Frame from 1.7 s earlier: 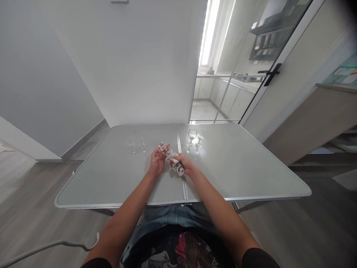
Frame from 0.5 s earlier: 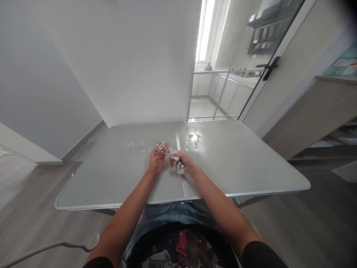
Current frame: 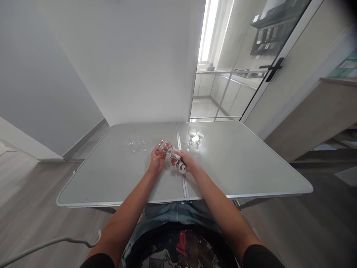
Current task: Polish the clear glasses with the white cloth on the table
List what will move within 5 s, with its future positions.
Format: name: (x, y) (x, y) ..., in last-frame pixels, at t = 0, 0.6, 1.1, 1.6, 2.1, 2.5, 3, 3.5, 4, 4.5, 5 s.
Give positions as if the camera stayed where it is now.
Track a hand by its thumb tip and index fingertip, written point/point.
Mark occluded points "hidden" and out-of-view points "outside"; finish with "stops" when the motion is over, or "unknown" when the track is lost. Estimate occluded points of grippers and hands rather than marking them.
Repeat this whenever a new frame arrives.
white cloth: (179, 164) (174, 153) (174, 153) (175, 147) (174, 150) (174, 150) (174, 149) (173, 149) (173, 154) (181, 150) (172, 155)
clear stemmed glass: (166, 148) (160, 147) (163, 152) (160, 151) (160, 152) (159, 151) (158, 151) (159, 152) (158, 150) stops
left hand: (163, 152)/(164, 142) (160, 148)/(157, 140) (173, 152)/(171, 150) (169, 150)/(167, 148) stops
right hand: (172, 152)/(174, 157) (186, 142)/(177, 143) (182, 143)/(174, 145) (182, 143)/(176, 143) (179, 145)/(172, 145) (178, 145)/(172, 145) (180, 144)/(173, 144) (178, 145)/(171, 146) (178, 146)/(173, 146) (184, 145)/(183, 142) (175, 154)/(171, 145)

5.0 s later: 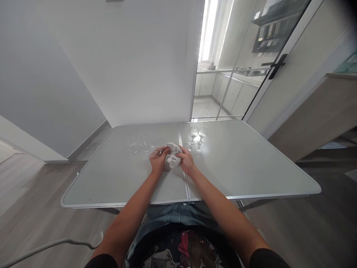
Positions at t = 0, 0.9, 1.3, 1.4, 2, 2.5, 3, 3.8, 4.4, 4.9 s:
white cloth: (173, 156) (173, 158) (170, 153) (170, 155) (167, 155) (168, 156) (171, 164) (182, 170) (179, 170) (214, 165)
clear stemmed glass: (158, 151) (157, 149) (157, 149) (158, 147) (156, 148) (156, 146) (156, 147) (165, 147) (176, 151) (209, 143)
left hand: (170, 150)/(168, 149) (167, 149)/(166, 149) (169, 150)/(167, 150) (169, 150)/(167, 150) (167, 150)/(164, 150) (167, 150)/(166, 150) (168, 149)/(167, 149) (169, 150)/(168, 149) (173, 154)/(176, 149) (173, 152)/(176, 149)
right hand: (176, 155)/(172, 146) (176, 156)/(172, 151) (172, 157)/(167, 147) (172, 153)/(168, 147) (169, 159)/(163, 149) (169, 157)/(166, 148) (171, 151)/(168, 156) (179, 154)/(178, 158) (173, 153)/(172, 153) (210, 146)/(210, 146)

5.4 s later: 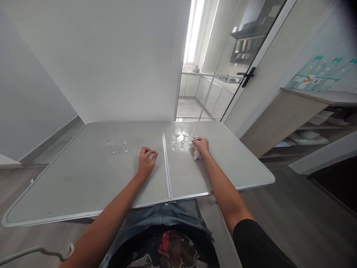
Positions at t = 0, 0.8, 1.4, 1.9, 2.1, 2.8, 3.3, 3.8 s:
white cloth: (197, 154) (197, 155) (196, 155) (206, 146) (204, 143) (169, 164) (162, 166) (176, 153)
clear stemmed glass: (124, 142) (124, 142) (124, 142) (125, 145) (123, 144) (152, 153) (146, 149) hidden
left hand: (156, 153)/(157, 154) (153, 153)/(155, 156) (128, 150)/(120, 150) (128, 148)/(123, 148) (130, 147)/(127, 147) (162, 154)/(161, 156) (158, 153)/(157, 152) unknown
right hand: (194, 142)/(193, 140) (194, 144)/(200, 141) (199, 147)/(200, 147) (211, 138)/(205, 139) (208, 137)/(202, 138) (170, 151)/(171, 152) (168, 158)/(170, 145) (180, 150)/(183, 144)

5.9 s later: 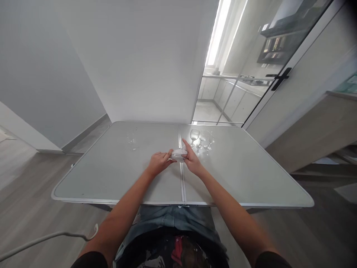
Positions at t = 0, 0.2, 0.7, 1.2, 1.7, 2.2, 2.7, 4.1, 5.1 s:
right hand: (183, 158)/(184, 139) (182, 160)/(177, 142) (180, 161)/(176, 142) (181, 157)/(184, 140) (180, 161)/(180, 142) (181, 160)/(184, 140) (182, 161)/(180, 142) (185, 158)/(184, 141) (183, 162)/(177, 146)

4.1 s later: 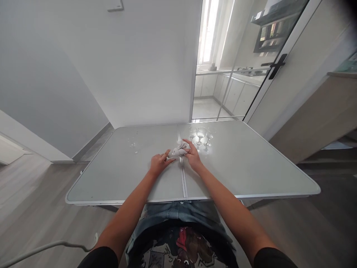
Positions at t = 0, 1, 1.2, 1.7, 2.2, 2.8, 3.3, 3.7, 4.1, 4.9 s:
white cloth: (180, 150) (176, 156) (177, 155) (181, 150) (175, 143) (173, 150) (178, 146) (173, 150) (179, 162) (173, 151)
clear stemmed glass: (174, 154) (174, 157) (174, 157) (165, 151) (172, 156) (173, 155) (172, 156) (174, 158) (176, 160) hidden
left hand: (173, 160)/(169, 151) (174, 161)/(171, 153) (174, 161)/(172, 153) (168, 155)/(163, 148) (173, 160)/(170, 153) (175, 160)/(171, 158) (171, 157)/(173, 157) (168, 164)/(170, 165) (172, 163)/(174, 161) (168, 160)/(170, 162)
right hand: (184, 156)/(181, 140) (183, 161)/(175, 145) (183, 160)/(176, 150) (184, 148)/(187, 145) (177, 159)/(181, 162) (182, 150)/(177, 145) (176, 156)/(175, 147) (173, 159)/(170, 157) (177, 153)/(181, 158) (176, 161)/(171, 162)

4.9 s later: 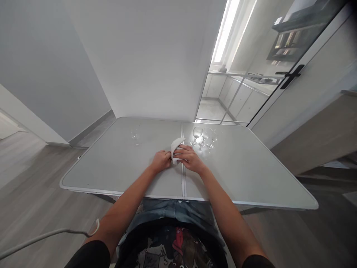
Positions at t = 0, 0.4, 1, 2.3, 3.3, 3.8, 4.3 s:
white cloth: (176, 148) (178, 154) (184, 161) (187, 154) (185, 155) (185, 161) (184, 148)
clear stemmed glass: hidden hidden (179, 158) (179, 153) (182, 152) (181, 151) (175, 149)
left hand: (169, 157)/(171, 159) (169, 158)/(170, 159) (175, 160)/(175, 159) (173, 155)/(175, 151) (176, 159)/(178, 154) (174, 156)/(175, 152) (172, 153)/(173, 150)
right hand: (179, 159)/(173, 159) (176, 160)/(175, 149) (181, 150)/(182, 157) (188, 144)/(186, 148) (187, 143)/(178, 148) (187, 143)/(187, 151) (184, 147)/(181, 139)

